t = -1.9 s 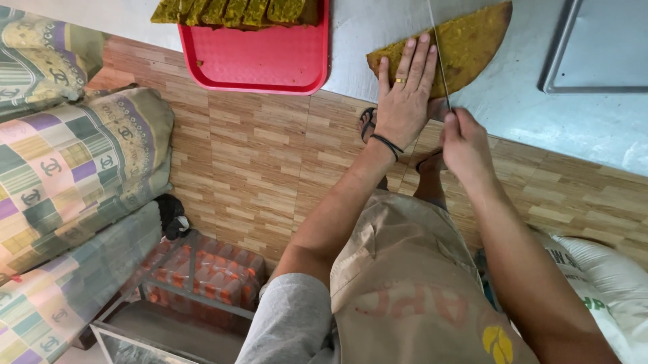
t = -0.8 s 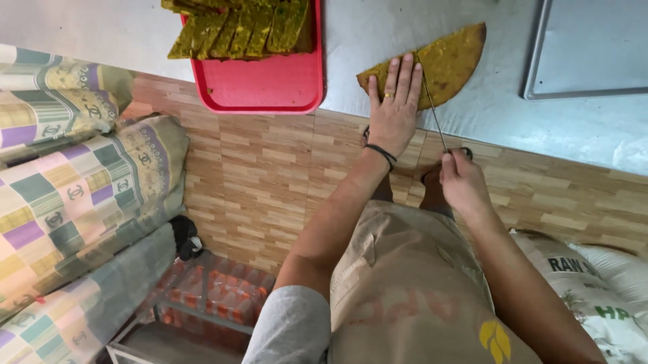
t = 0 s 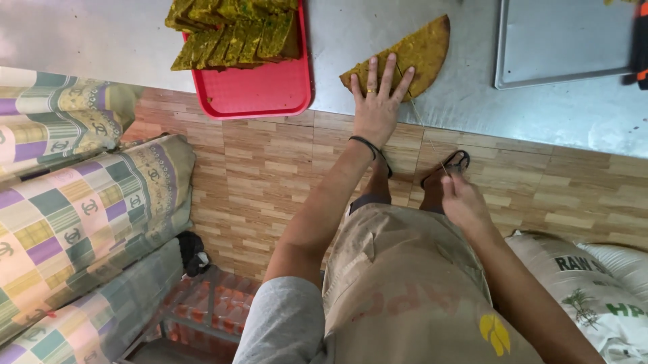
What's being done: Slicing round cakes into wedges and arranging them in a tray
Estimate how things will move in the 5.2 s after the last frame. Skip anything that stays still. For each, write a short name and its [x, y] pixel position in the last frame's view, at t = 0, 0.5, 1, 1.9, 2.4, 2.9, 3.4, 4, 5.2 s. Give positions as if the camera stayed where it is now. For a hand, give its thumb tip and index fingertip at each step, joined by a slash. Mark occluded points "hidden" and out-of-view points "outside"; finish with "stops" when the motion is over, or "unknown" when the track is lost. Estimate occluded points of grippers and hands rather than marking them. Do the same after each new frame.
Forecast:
long knife with black handle: [430, 139] [449, 70] [435, 83] [349, 88] [347, 97] [345, 86] [350, 89] [359, 98] [493, 62]
yellow cake wedge: [353, 83] [361, 94] [350, 92] stops
yellow cake wedge: [390, 87] [387, 89] [372, 85] [379, 79] stops
yellow cake wedge: [417, 69] [417, 69] [402, 46] [409, 46] stops
yellow cake wedge: [431, 39] [431, 39] [426, 22] [436, 21] stops
left hand: [385, 103]/[409, 67] [380, 113]/[363, 71] [376, 115]/[339, 86] [356, 106]/[347, 72] [346, 102]/[347, 73] [345, 102]/[346, 71] [346, 99]/[345, 68] [357, 100]/[360, 68] [345, 127]/[329, 109]
right hand: [448, 177]/[445, 189] [436, 101]/[437, 102] [439, 137]/[432, 134] [371, 122]/[367, 129] [369, 129]/[368, 137] [368, 122]/[370, 131] [372, 120]/[373, 129] [370, 116]/[373, 124] [493, 113]/[494, 112]

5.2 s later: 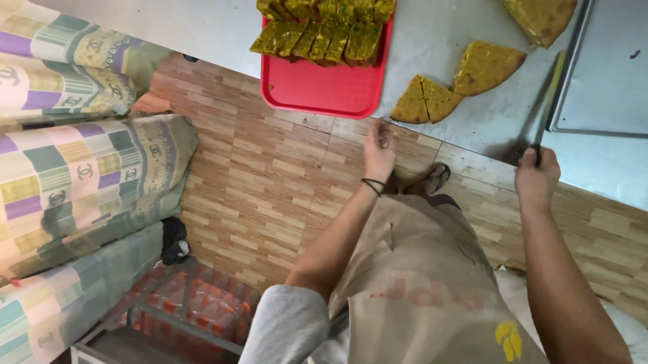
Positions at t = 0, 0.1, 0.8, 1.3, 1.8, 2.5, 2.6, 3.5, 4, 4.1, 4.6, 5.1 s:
long knife with black handle: [548, 106] [535, 97] [535, 97] [535, 97] hidden hidden hidden [537, 109] [535, 114] [519, 102] [493, 78] [502, 69]
yellow cake wedge: [410, 104] [410, 104] [404, 104] [335, 117] [265, 79] [269, 76] stops
yellow cake wedge: [439, 100] [439, 100] [439, 96] [414, 107] [300, 86] [285, 76] [286, 82] stops
yellow cake wedge: [500, 60] [500, 60] [500, 60] [500, 60] [500, 60] [500, 60] [500, 60] [495, 70] [491, 75] [490, 75] [497, 74] [499, 73]
left hand: [394, 137]/[381, 118] [402, 126]/[385, 114] [407, 102]/[395, 98] [329, 124]/[325, 113] [275, 89]/[258, 81] [279, 101]/[258, 70] [282, 101]/[251, 65] [471, 132]/[472, 107] [467, 104]/[480, 80] [471, 110]/[480, 80] [478, 110]/[472, 74] [473, 99]/[475, 65]
right hand: [534, 152]/[534, 151] [516, 143]/[529, 132] [441, 97]/[451, 87] [423, 120]/[422, 99] [297, 98]/[309, 85] [279, 97]/[292, 75] [283, 103]/[294, 79] [512, 153]/[525, 138] [527, 156]/[520, 151] [517, 143]/[506, 139] [494, 111]/[479, 118] [490, 109]/[497, 99]

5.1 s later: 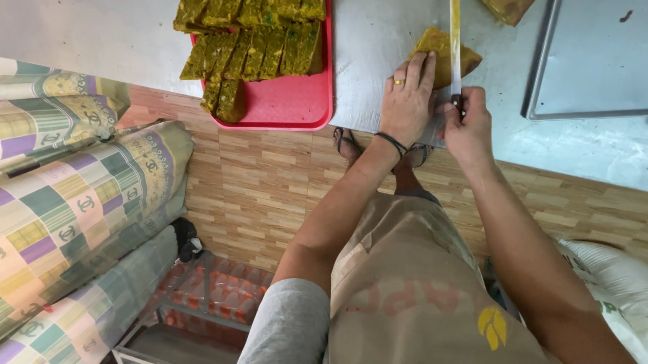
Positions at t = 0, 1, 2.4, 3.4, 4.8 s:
long knife with black handle: [456, 61] [439, 66] [444, 95] [442, 77] hidden
left hand: [434, 90]/[430, 54] [429, 79]/[428, 44] [427, 83]/[427, 44] [424, 80]/[425, 49] [437, 66]/[466, 39]
right hand: [450, 105]/[458, 92] [443, 122]/[447, 78] [449, 164]/[456, 121] [445, 139]/[448, 96] [459, 124]/[452, 81]

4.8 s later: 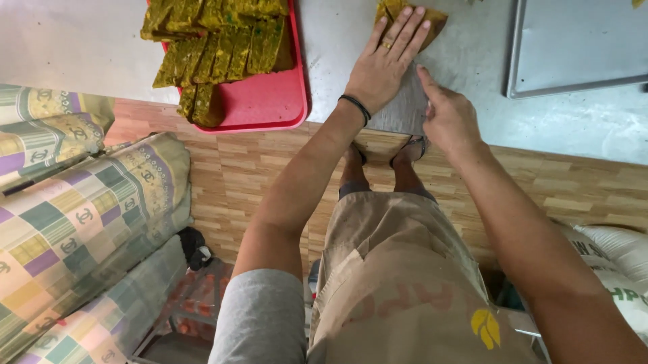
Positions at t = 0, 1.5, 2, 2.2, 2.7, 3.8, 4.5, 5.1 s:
long knife with black handle: hidden [542, 66] [538, 34] [538, 34] [538, 34] [538, 34] [538, 34] [565, 6]
yellow cake wedge: [390, 25] [390, 25] [392, 40] [393, 46] [250, 129] [214, 104] stops
yellow cake wedge: [428, 21] [428, 21] [423, 20] [418, 27] [334, 104] [229, 100] [235, 103] [235, 103]
left hand: [404, 52]/[428, 21] [366, 92]/[344, 78] [387, 50]/[377, 55] [389, 54]/[379, 51] [265, 136]/[249, 124] [234, 125]/[210, 110] [240, 178]/[230, 160] [337, 161]/[339, 138]
right hand: [434, 111]/[421, 67] [520, 141]/[545, 105] [426, 28]/[434, 19] [427, 35]/[436, 13] [354, 110]/[359, 87] [244, 123]/[245, 95] [371, 135]/[373, 119] [522, 76]/[561, 45]

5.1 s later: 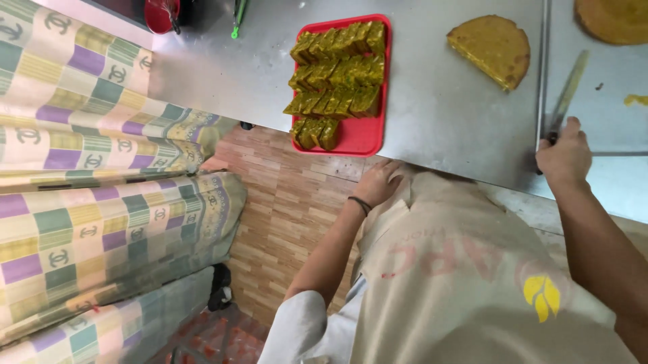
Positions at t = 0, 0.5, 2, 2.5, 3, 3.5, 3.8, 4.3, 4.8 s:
long knife with black handle: [565, 99] [628, 164] [619, 211] [542, 186] [479, 137] [468, 133] stops
large yellow cake piece: [474, 38] [469, 35] [440, 115] [445, 132] [441, 129] stops
large yellow cake piece: [507, 61] [503, 64] [478, 126] [489, 123] stops
left hand: [397, 180]/[402, 163] [511, 47]/[509, 37] [429, 109]/[426, 114] [432, 142]/[427, 142] [449, 154]/[462, 128] [455, 145]/[463, 123] stops
right hand: [541, 143]/[568, 125] [597, 196]/[591, 192] [618, 258]/[615, 250] [538, 227]/[536, 213] [481, 177]/[487, 165] [471, 168]/[475, 154] [472, 163]/[476, 150] [471, 173]/[477, 160] [471, 168]/[473, 157]

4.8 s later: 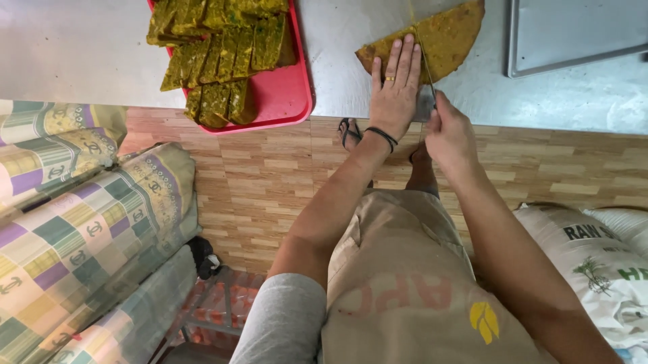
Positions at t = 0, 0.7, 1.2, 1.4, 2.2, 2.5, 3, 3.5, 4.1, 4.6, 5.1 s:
long knife with black handle: [427, 71] [432, 94] [426, 88] [427, 82] [460, 160] [492, 137] [479, 118] [407, 98] [374, 78] stops
large yellow cake piece: [388, 60] [388, 60] [388, 60] [388, 60] [388, 60] [395, 69] [369, 88] [376, 84] stops
left hand: [407, 77]/[417, 45] [408, 80]/[416, 48] [409, 79]/[417, 47] [417, 81]/[425, 48] [404, 88]/[423, 48] [378, 54]/[356, 53] [353, 103]/[325, 96] [371, 97]/[376, 107] [379, 93]/[379, 108] [376, 91]/[376, 103] [378, 90]/[375, 102]
right hand: [437, 115]/[437, 95] [443, 141]/[443, 118] [438, 126]/[436, 102] [433, 116]/[433, 92] [475, 195]/[471, 177] [489, 181]/[495, 160] [478, 166]/[481, 146] [412, 136]/[408, 139] [389, 111]/[381, 125] stops

